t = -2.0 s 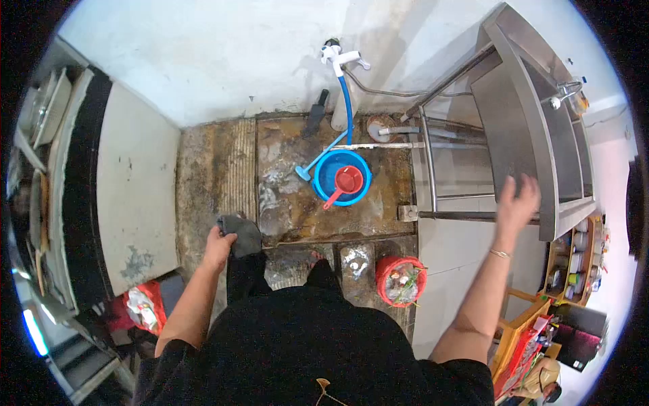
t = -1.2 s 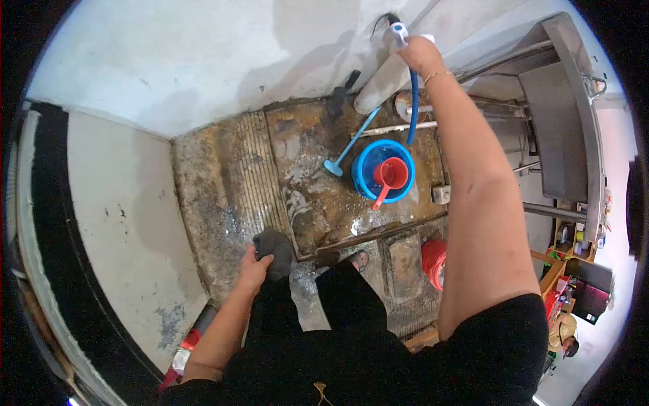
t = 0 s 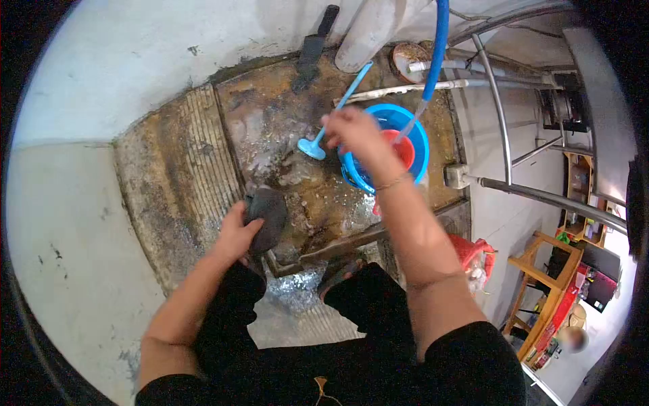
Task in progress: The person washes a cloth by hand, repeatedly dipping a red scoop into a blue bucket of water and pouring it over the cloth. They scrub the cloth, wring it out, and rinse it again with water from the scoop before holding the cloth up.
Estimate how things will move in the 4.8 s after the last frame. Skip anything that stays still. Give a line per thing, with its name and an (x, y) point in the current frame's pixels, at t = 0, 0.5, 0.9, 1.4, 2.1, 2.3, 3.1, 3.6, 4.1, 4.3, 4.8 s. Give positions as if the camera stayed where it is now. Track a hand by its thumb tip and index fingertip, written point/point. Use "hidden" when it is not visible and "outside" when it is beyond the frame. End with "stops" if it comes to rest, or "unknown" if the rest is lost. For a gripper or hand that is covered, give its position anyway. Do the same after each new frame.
dark gray and yellow cloth: (266, 218) (219, 207) (190, 208) (198, 196) (200, 198) (215, 199) (274, 150) (289, 159) (285, 143) (294, 128) (286, 117)
red plastic water scoop: (400, 152) (400, 152) (400, 152) (400, 152) (400, 152) (400, 152) (388, 157) (390, 148) (376, 159) (369, 157) (305, 118)
light blue long-handled brush: (337, 110) (336, 112) (323, 119) (339, 53) (338, 52) (338, 62) stops
left hand: (258, 217)/(254, 205) (208, 215)/(207, 192) (180, 209)/(176, 184) (188, 197)/(186, 172) (191, 199)/(189, 171) (200, 204)/(203, 175) (273, 141)/(272, 141) (295, 134)/(293, 138) (287, 116)/(287, 121) (293, 104)/(294, 106) (282, 89)/(287, 87)
right hand: (323, 118)/(328, 121) (317, 113)/(320, 114) (305, 126)/(307, 127) (319, 69)/(318, 74) (315, 68)/(337, 59) (323, 118)/(334, 106) (399, 157)/(412, 157) (377, 159)/(380, 155) (391, 164)/(388, 163) (396, 167)/(390, 165) (305, 129)/(305, 123)

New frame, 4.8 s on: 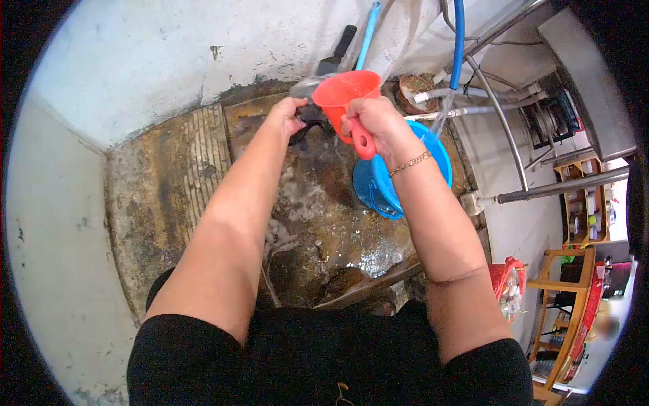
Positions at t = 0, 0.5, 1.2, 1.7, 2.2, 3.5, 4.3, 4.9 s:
dark gray and yellow cloth: (308, 127) (317, 137) (324, 161) (316, 168) (313, 159) (330, 158) (341, 186) (316, 180)
red plastic water scoop: (346, 99) (346, 102) (383, 115) (400, 179) (413, 156) (373, 125) (413, 182) (413, 182)
left hand: (306, 94)/(310, 94) (315, 102)/(320, 103) (328, 143)/(331, 143) (313, 150)/(319, 151) (314, 147)/(317, 148) (335, 140)/(334, 141) (345, 143)/(355, 146) (308, 151)/(318, 155)
right hand: (347, 109)/(347, 103) (330, 138)/(335, 141) (391, 177)/(394, 169) (398, 189)/(401, 191) (441, 174)/(444, 178) (397, 185)/(397, 178) (345, 139)/(354, 136) (325, 155)/(324, 164)

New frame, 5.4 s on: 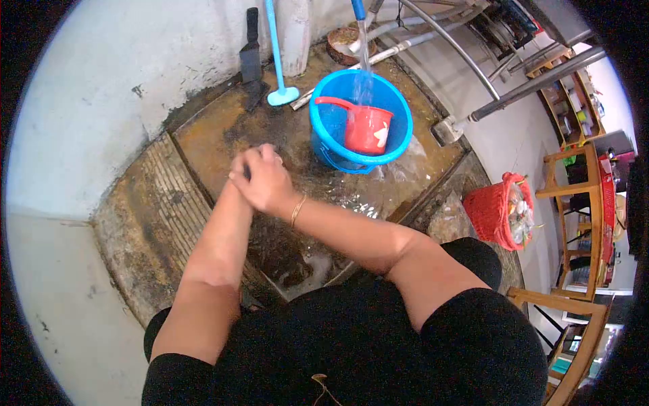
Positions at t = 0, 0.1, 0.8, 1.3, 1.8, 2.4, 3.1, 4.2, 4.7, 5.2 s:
dark gray and yellow cloth: (270, 169) (272, 170) (279, 176) (282, 184) (271, 168) (257, 160) (271, 178) hidden (271, 165) (268, 163)
left hand: (253, 148)/(266, 149) (247, 155)/(261, 156) (271, 146)/(283, 147) (264, 149)/(276, 151) (243, 140)/(255, 139) (256, 143)/(268, 153) (252, 141)/(263, 142) (263, 143)/(273, 153) (257, 140)/(268, 141) (234, 143)/(254, 146)
right hand: (238, 173)/(249, 163) (234, 181)/(243, 166) (274, 142)/(283, 144) (263, 143)/(273, 158) (269, 137)/(285, 136) (236, 208)/(243, 201) (257, 137)/(265, 147) (242, 176)/(252, 174) (259, 135)/(273, 144) (262, 158)/(263, 150)

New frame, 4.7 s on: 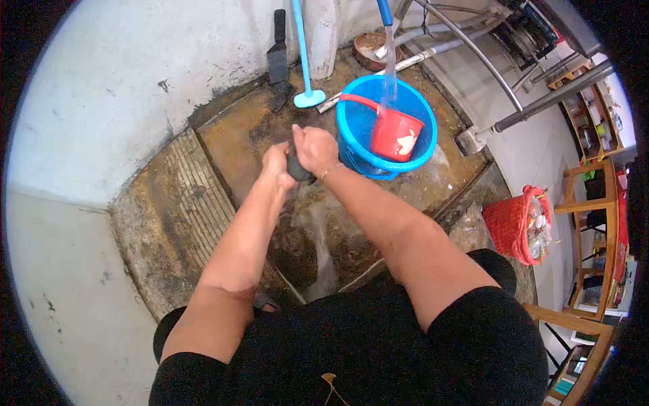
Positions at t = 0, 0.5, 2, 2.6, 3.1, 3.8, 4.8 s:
dark gray and yellow cloth: (296, 165) (294, 164) (313, 156) (275, 156) (265, 138) (269, 156) (284, 139)
red plastic water scoop: (396, 134) (396, 134) (396, 134) (396, 134) (396, 134) (399, 117) (365, 111)
left hand: (284, 140)/(295, 142) (260, 142)/(280, 146) (275, 159)/(268, 153) (280, 139)/(286, 142) (265, 112)/(265, 115) (268, 130)/(267, 132) (271, 120)/(269, 117)
right hand: (286, 135)/(299, 145) (288, 158)/(288, 150) (267, 166)/(268, 163) (265, 159)/(275, 163) (364, 94)/(359, 101) (373, 86)/(365, 89) (384, 101)/(375, 126)

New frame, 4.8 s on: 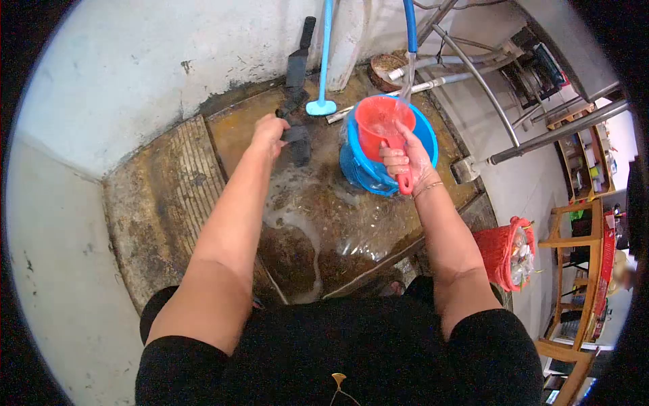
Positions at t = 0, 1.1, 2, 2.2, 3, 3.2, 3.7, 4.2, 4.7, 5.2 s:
dark gray and yellow cloth: (296, 141) (307, 164) (301, 160) (300, 155) (299, 144) (300, 147) (305, 148) (304, 162) (304, 148) (313, 147)
red plastic water scoop: (384, 126) (362, 128) (389, 120) (393, 148) stops
left hand: (288, 120)/(285, 117) (320, 144)/(304, 141) (316, 135)/(308, 128) (315, 131)/(308, 126) (284, 130)/(281, 127) (282, 127)/(281, 128) (306, 117)/(319, 122) (314, 142)/(313, 137) (306, 125)/(302, 121) (309, 119)/(310, 117)
right hand: (399, 120)/(387, 141) (346, 162)/(353, 169) (380, 151)/(386, 161) (393, 156)/(401, 159) (334, 133)/(333, 130) (317, 137)/(320, 136) (311, 130)/(314, 122) (354, 107)/(350, 111) (387, 90)/(382, 93) (307, 135)/(307, 119)

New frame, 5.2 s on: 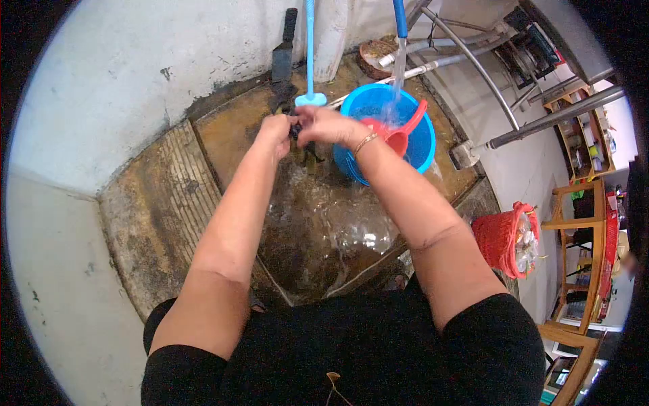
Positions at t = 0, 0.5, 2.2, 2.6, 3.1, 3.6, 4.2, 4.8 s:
dark gray and yellow cloth: (303, 145) (288, 145) (314, 167) (310, 170) (306, 175) (304, 168) (301, 159) (312, 156)
left hand: (296, 116)/(298, 114) (260, 130)/(264, 132) (294, 128)/(311, 132) (294, 141)/(306, 143) (294, 144)/(304, 142) (296, 137)/(311, 143) (272, 126)/(288, 133) (278, 137)/(292, 148)
right hand: (295, 135)/(295, 117) (308, 151)/(311, 142) (309, 142)/(310, 143) (282, 160)/(291, 163) (302, 132)/(309, 143) (285, 153)/(291, 158) (301, 132)/(311, 133) (264, 168)/(270, 168)

